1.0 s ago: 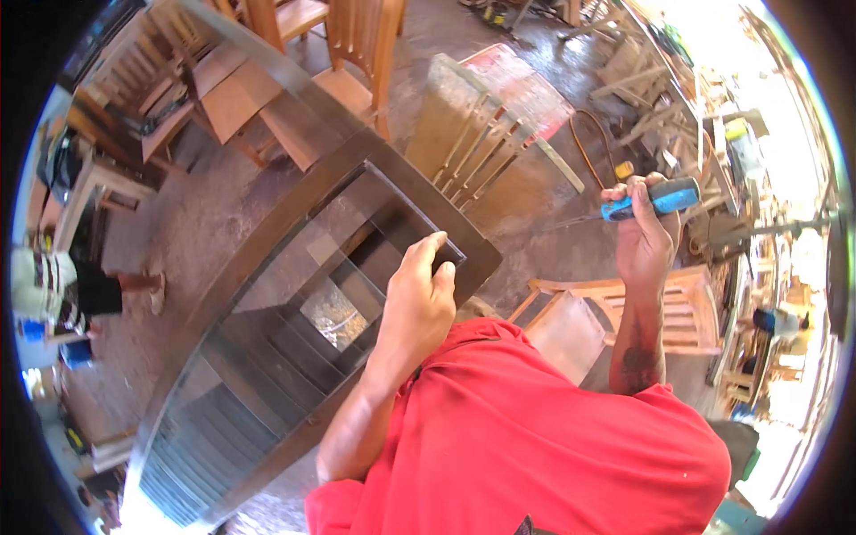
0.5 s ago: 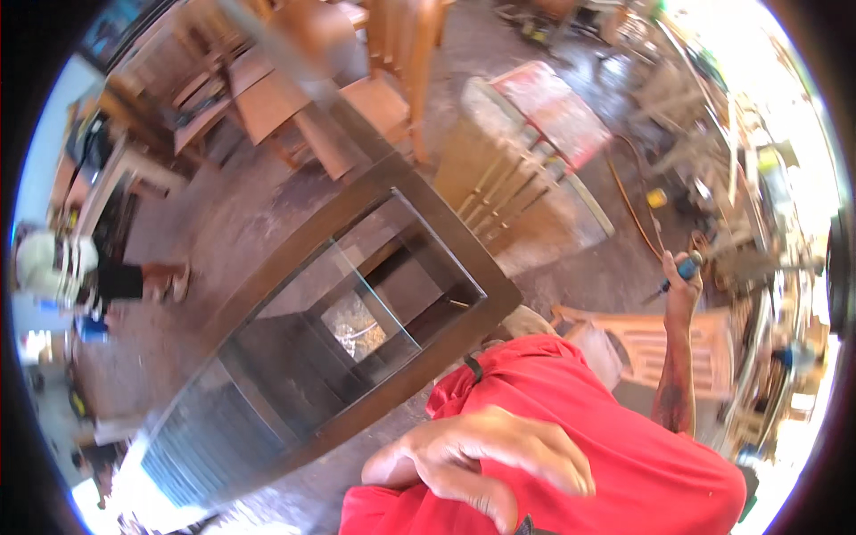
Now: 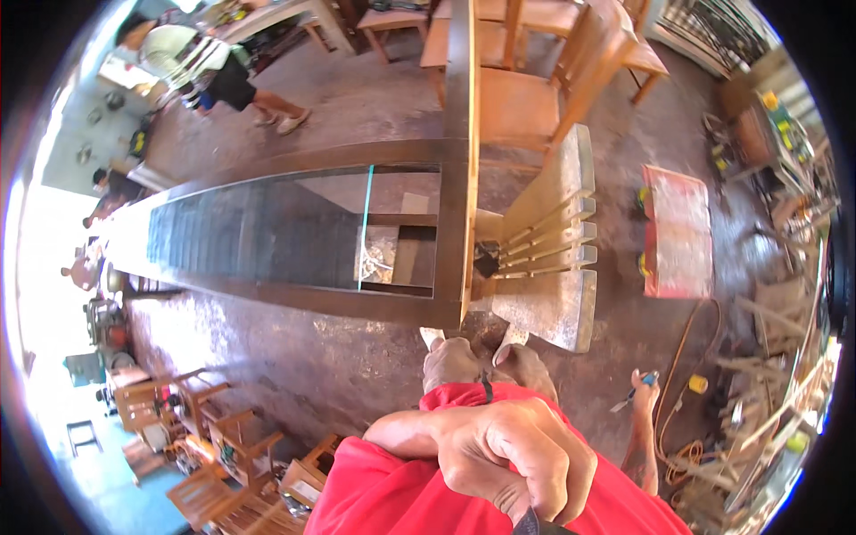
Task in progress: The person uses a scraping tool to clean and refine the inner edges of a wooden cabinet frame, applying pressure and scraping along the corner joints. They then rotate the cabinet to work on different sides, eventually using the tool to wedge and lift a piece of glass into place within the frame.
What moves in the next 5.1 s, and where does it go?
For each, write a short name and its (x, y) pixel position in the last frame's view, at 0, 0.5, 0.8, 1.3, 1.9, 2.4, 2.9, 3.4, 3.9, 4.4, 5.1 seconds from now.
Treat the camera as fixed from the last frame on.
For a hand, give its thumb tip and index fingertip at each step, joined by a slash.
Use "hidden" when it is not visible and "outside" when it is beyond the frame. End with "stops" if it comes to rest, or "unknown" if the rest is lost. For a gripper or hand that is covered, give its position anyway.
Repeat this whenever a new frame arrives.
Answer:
blue and black handled scraping tool: (638, 389) (533, 379) (469, 369) (382, 348) (214, 312) (198, 325) (177, 297) (162, 274) (168, 220) (189, 178) (256, 178)
left hand: (519, 510)/(534, 527) outside outside (139, 451)/(144, 453) (135, 375)/(139, 375) (103, 306)/(104, 304) (97, 233)/(100, 233) (97, 189)/(99, 190) (109, 137)/(109, 142) (137, 80)/(135, 85) (263, 44)/(265, 48)
right hand: (637, 370)/(639, 380) (567, 391)/(573, 384) (523, 376)/(530, 373) (384, 365)/(389, 358) (213, 319)/(217, 313) (194, 330)/(201, 328) (173, 294)/(177, 297) (159, 271)/(163, 274) (167, 214)/(166, 219) (189, 172)/(188, 174) (261, 167)/(259, 178)

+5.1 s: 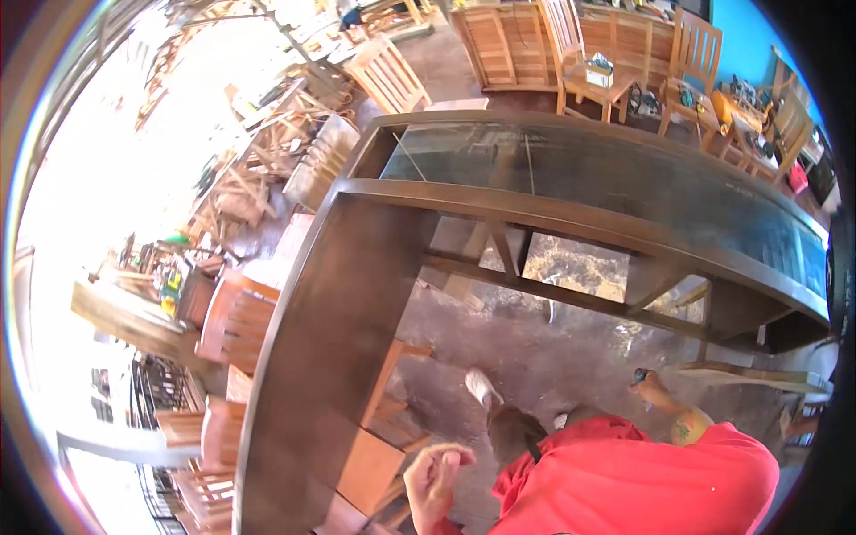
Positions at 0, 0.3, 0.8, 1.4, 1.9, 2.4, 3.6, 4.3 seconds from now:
blue and black handled scraping tool: (639, 377) (583, 406) hidden hidden hidden hidden hidden (474, 356)
left hand: (456, 455)/(461, 450) (348, 245)/(349, 239) (360, 180)/(353, 181) (356, 174)/(349, 179) (354, 177)/(346, 180) (346, 184)/(340, 185) (339, 169)/(342, 178) (338, 183)/(339, 186)
right hand: (628, 390)/(636, 379) (569, 417)/(581, 413) (511, 438)/(516, 437) (467, 425)/(472, 427) (467, 428)/(473, 429) (457, 433)/(463, 434) (503, 453)/(507, 455) (452, 368)/(461, 360)

